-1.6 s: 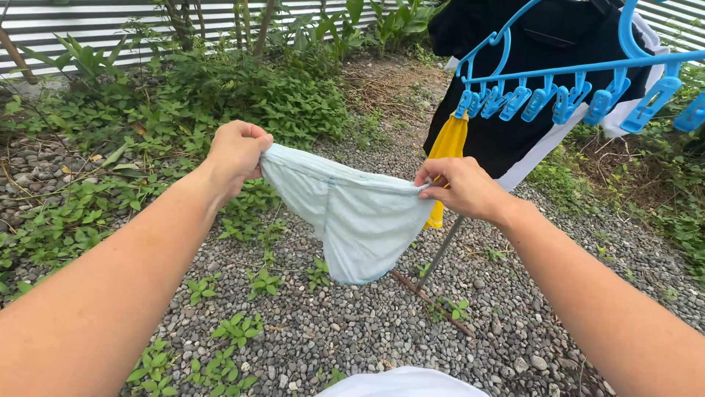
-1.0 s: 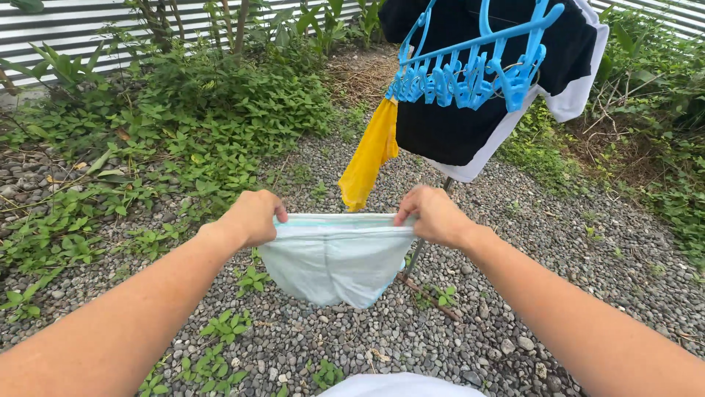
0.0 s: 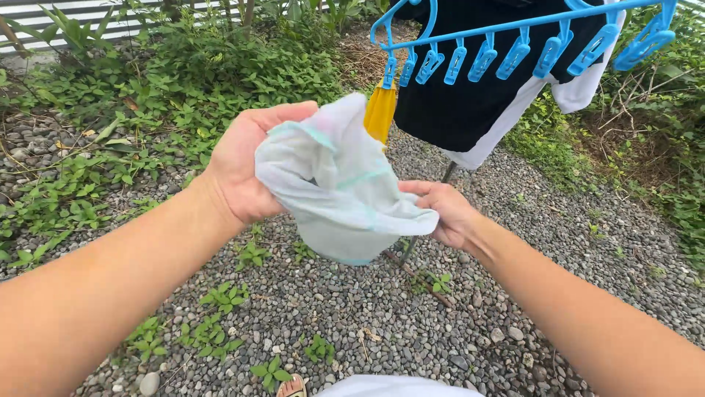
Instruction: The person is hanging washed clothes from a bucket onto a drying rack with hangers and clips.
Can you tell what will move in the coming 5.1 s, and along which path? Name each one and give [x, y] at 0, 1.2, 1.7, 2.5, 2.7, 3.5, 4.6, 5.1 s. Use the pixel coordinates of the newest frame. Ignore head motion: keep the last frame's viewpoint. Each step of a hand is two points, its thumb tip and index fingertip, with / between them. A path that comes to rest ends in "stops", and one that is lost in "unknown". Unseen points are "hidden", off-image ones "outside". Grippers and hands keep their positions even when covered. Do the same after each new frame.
pale blue underwear: [339, 185] [339, 218] [402, 223] [468, 175] [485, 198] [523, 165] [497, 184] [451, 160]
blue plastic clip hanger: [512, 28] [512, 28] [512, 28] [512, 28] [512, 28] [503, 24] [489, 32] [478, 52]
left hand: [299, 104]/[334, 112] [249, 232]/[254, 226] [343, 188]/[341, 192] [448, 117]/[449, 115] [528, 71]/[528, 96] [589, 83]/[590, 92] [537, 99]/[538, 108] [430, 184]/[404, 152]
right hand: [411, 202]/[392, 184] [463, 250]/[429, 234] [478, 175]/[475, 165] [534, 76]/[514, 101] [525, 91]/[504, 114] [650, 22]/[626, 40] [593, 63]/[566, 62] [461, 183]/[468, 156]

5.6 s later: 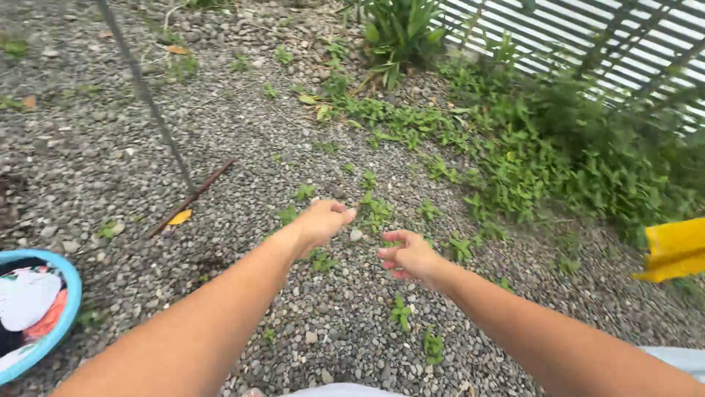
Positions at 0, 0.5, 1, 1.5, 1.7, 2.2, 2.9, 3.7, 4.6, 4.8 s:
green polka-dot shorts: hidden hidden hidden [32, 370] [63, 358] outside outside hidden hidden hidden
small white shorts: hidden hidden hidden outside [48, 370] outside outside hidden hidden hidden
left hand: [354, 214]/[346, 213] [75, 258]/[83, 267] [4, 313]/[21, 322] [14, 370]/[23, 385] [47, 372]/[47, 383] outside outside unknown
right hand: [382, 251]/[384, 236] [115, 268]/[115, 253] [49, 275]/[52, 272] [46, 328]/[51, 328] [63, 360]/[74, 358] outside outside outside [31, 38]/[44, 49] [240, 64]/[253, 107]

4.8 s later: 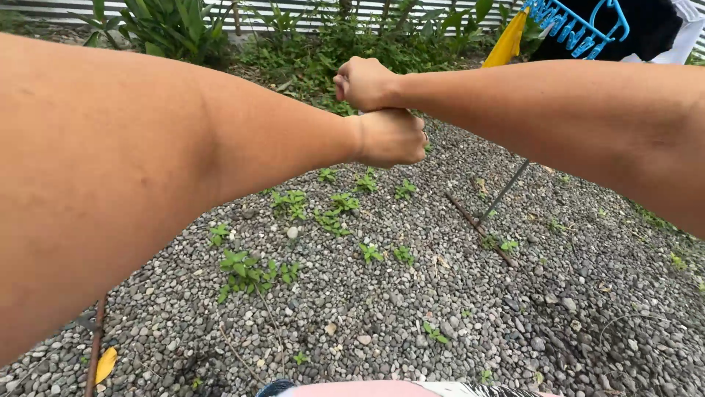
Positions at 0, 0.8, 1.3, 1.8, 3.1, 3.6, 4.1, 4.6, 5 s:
green polka-dot shorts: hidden [426, 57] [442, 83] hidden [545, 95] [477, 145] [490, 117] [401, 173] [439, 120]
small white shorts: hidden [413, 87] [449, 100] [440, 104] [493, 95] [457, 119] [428, 99] [390, 142] [454, 108]
left hand: [388, 146]/[386, 145] [419, 43]/[441, 46] [443, 59]/[463, 67] [458, 90]/[461, 104] [526, 62]/[534, 68] [493, 116]/[486, 123] [459, 81]/[456, 79] [424, 136]/[433, 139] [472, 88]/[475, 90]
right hand: [338, 79]/[344, 97] [455, 39]/[456, 43] [474, 69]/[474, 70] unknown

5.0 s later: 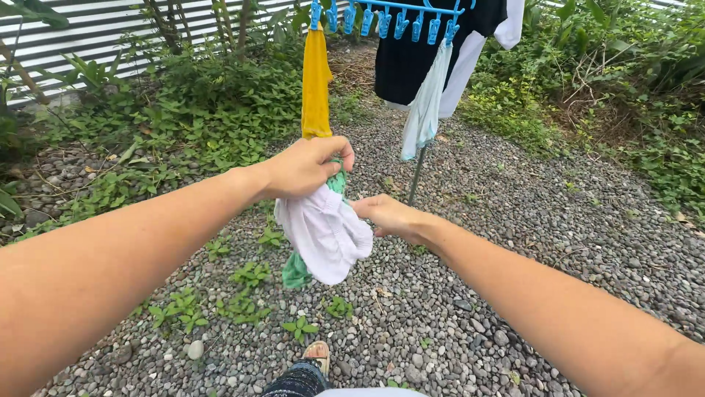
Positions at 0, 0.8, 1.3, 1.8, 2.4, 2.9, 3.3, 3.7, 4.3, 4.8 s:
green polka-dot shorts: [314, 237] [319, 131] [301, 103] [326, 99] [396, 64] [393, 40] [406, 59] [408, 26] [404, 60] [404, 60]
small white shorts: [325, 232] [286, 126] [219, 135] [284, 121] [377, 99] [370, 89] [394, 90] [406, 86] [384, 119] [384, 110]
blue plastic clip hanger: [388, 9] [388, 9] [388, 9] [388, 9] [388, 9] outside outside outside [391, 9] [391, 9]
left hand: [340, 173]/[347, 172] [323, 87]/[338, 86] [255, 107]/[269, 96] [320, 96]/[322, 87] [406, 46]/[403, 54] [401, 44]/[398, 43] [413, 42]/[415, 44] [417, 31]/[418, 31] [400, 72]/[390, 63] [369, 91]/[383, 81]
right hand: [351, 204]/[338, 212] [347, 146]/[351, 155] [360, 86]/[368, 81] [370, 71]/[359, 62] [430, 26]/[424, 39] [428, 19]/[423, 26] [434, 18]/[428, 21] [434, 20]/[428, 22] [425, 67]/[424, 67] [394, 79]/[393, 85]

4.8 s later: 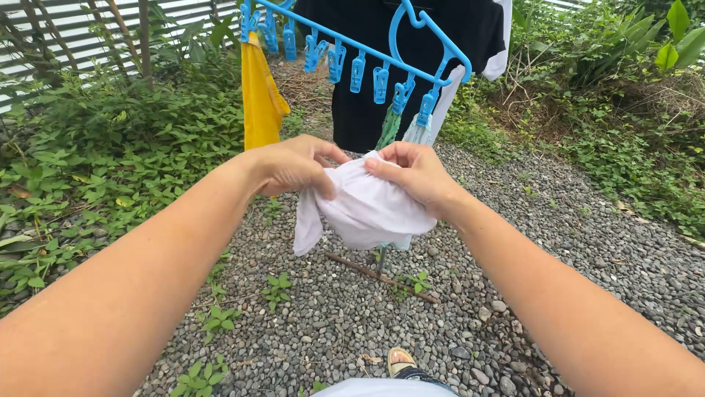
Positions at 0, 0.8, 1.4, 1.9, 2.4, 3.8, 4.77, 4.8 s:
small white shorts: [363, 206] [290, 244] [265, 261] [286, 196] [258, 231] [227, 190] [178, 186] [175, 186]
blue plastic clip hanger: [358, 46] [358, 46] [358, 46] [358, 46] [358, 46] [307, 43] [281, 45] [280, 43]
left hand: [336, 184]/[355, 156] [288, 190]/[291, 179] [267, 229]/[247, 209] [301, 136]/[279, 109] [286, 134]/[290, 139] [218, 94]/[221, 97] [196, 80]/[192, 78] [196, 79]/[190, 77]
right hand: [373, 158]/[371, 162] [347, 206]/[345, 185] [334, 160]/[348, 171] [309, 125]/[301, 117] [341, 137]/[338, 131] [220, 26]/[215, 41] stops

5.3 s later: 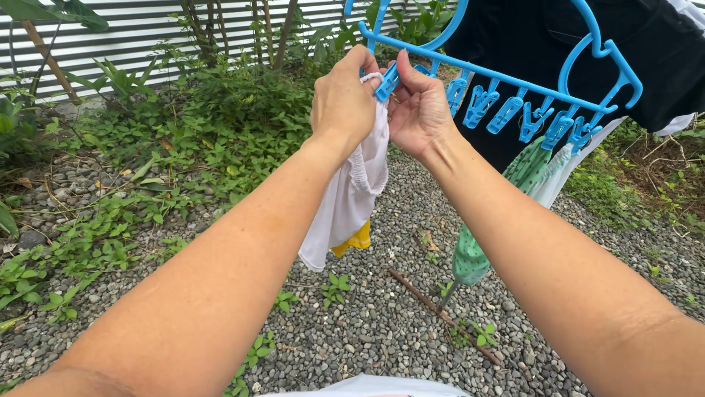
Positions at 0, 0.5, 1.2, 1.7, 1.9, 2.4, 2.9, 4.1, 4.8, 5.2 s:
small white shorts: [350, 187] [413, 199] [413, 199] hidden hidden hidden hidden hidden hidden hidden
blue plastic clip hanger: [496, 75] [510, 119] [510, 119] hidden hidden hidden hidden hidden hidden hidden
left hand: [379, 78]/[371, 74] [405, 166]/[394, 140] [259, 375]/[217, 362] outside unknown
right hand: [406, 51]/[392, 66] [420, 187]/[437, 163] [278, 380]/[269, 363] outside unknown

